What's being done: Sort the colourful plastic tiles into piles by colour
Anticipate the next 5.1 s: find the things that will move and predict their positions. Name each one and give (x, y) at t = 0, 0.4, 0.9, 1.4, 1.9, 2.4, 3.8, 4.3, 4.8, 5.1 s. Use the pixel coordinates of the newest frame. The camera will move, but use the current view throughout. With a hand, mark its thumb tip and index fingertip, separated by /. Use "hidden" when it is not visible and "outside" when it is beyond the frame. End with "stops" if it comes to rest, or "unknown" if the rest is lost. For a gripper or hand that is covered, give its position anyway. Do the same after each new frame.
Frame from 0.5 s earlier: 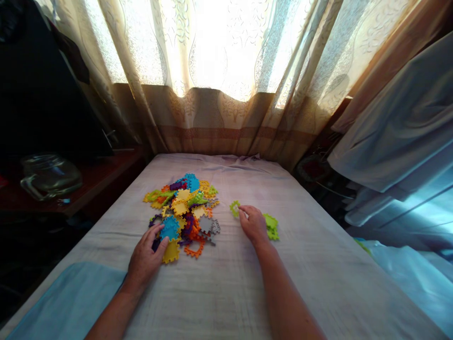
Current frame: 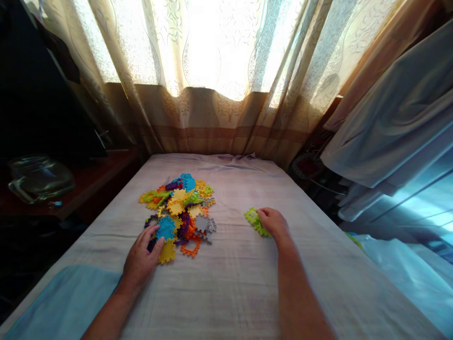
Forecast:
lime green square frame tile: hidden (194, 199) (195, 198) (200, 211) (230, 206) (251, 211) hidden hidden hidden hidden
lime green square frame tile: hidden hidden hidden hidden (217, 210) (217, 210) (253, 206) (260, 215) hidden hidden
right hand: (259, 211)/(256, 213) (241, 210)/(238, 209) (199, 203)/(196, 192) (208, 215)/(204, 212) (235, 207)/(233, 206) (260, 209)/(256, 208) (254, 207)/(253, 208) (260, 211)/(261, 211) (226, 210)/(224, 207) (202, 221)/(199, 209)

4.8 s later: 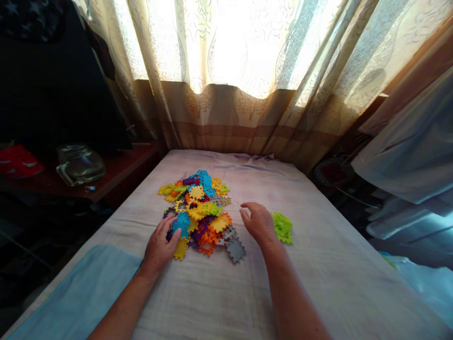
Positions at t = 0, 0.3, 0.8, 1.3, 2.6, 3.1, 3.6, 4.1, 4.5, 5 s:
lime green perforated tile: (214, 209) (214, 209) (211, 209) (266, 210) (269, 217) (269, 217) (269, 217) hidden hidden hidden
lime green toothed tile: hidden hidden hidden hidden hidden hidden (218, 206) (250, 207) (262, 218) (262, 219)
right hand: (242, 210)/(240, 206) (218, 217)/(215, 205) (218, 213)/(215, 212) (274, 205)/(270, 204) (219, 218)/(216, 218) (220, 218)/(217, 217) (222, 220)/(221, 223) (255, 207)/(251, 205) (264, 215)/(261, 213) (249, 207)/(245, 206)

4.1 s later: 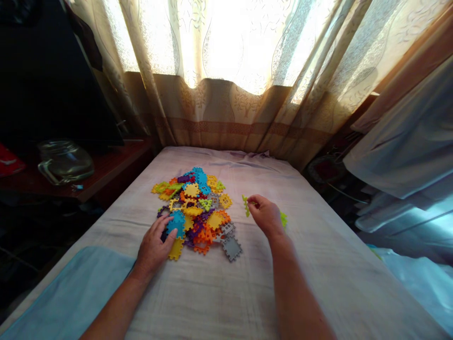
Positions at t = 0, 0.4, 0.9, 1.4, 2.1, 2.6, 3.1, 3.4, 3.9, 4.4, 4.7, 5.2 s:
lime green toothed tile: (246, 205) (258, 215) (257, 217) (256, 218) (256, 218) hidden hidden hidden hidden hidden hidden hidden
lime green perforated tile: (205, 204) (205, 204) (205, 204) (205, 204) (205, 203) (242, 200) (261, 212) hidden hidden hidden hidden hidden
lime green plastic tile: (214, 188) (214, 188) (214, 188) (214, 188) (214, 188) (214, 188) (214, 188) (214, 188) (217, 186) (256, 193) (265, 208) hidden
left hand: (174, 229)/(173, 218) (174, 229)/(173, 218) (175, 229)/(172, 218) (175, 229)/(173, 218) (174, 228)/(173, 218) (174, 229)/(173, 218) (174, 229)/(172, 217) (172, 228)/(172, 218) (172, 229)/(172, 219) (172, 228)/(171, 218) (172, 227)/(170, 217) (163, 219)/(163, 214)
right hand: (250, 204)/(246, 202) (260, 212)/(257, 210) (244, 205)/(240, 204) (203, 219)/(202, 212) (202, 214)/(204, 211) (248, 199)/(245, 206) (264, 201)/(262, 211) (235, 200)/(233, 199) (214, 189)/(220, 183) (253, 195)/(253, 196) (267, 202)/(265, 203) (258, 197)/(253, 197)

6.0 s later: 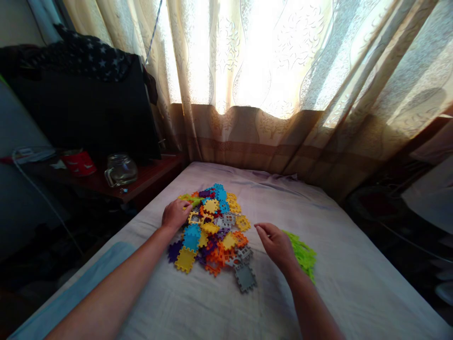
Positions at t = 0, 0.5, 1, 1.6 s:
lime green toothed tile: (195, 202) (224, 229) (289, 225) (285, 235)
left hand: (191, 206)/(191, 208) (213, 229)/(214, 227) (201, 233)/(203, 226) (176, 223)/(177, 218)
right hand: (258, 227)/(253, 228) (240, 235)/(238, 220) (294, 226)/(290, 224) (300, 240)/(289, 234)

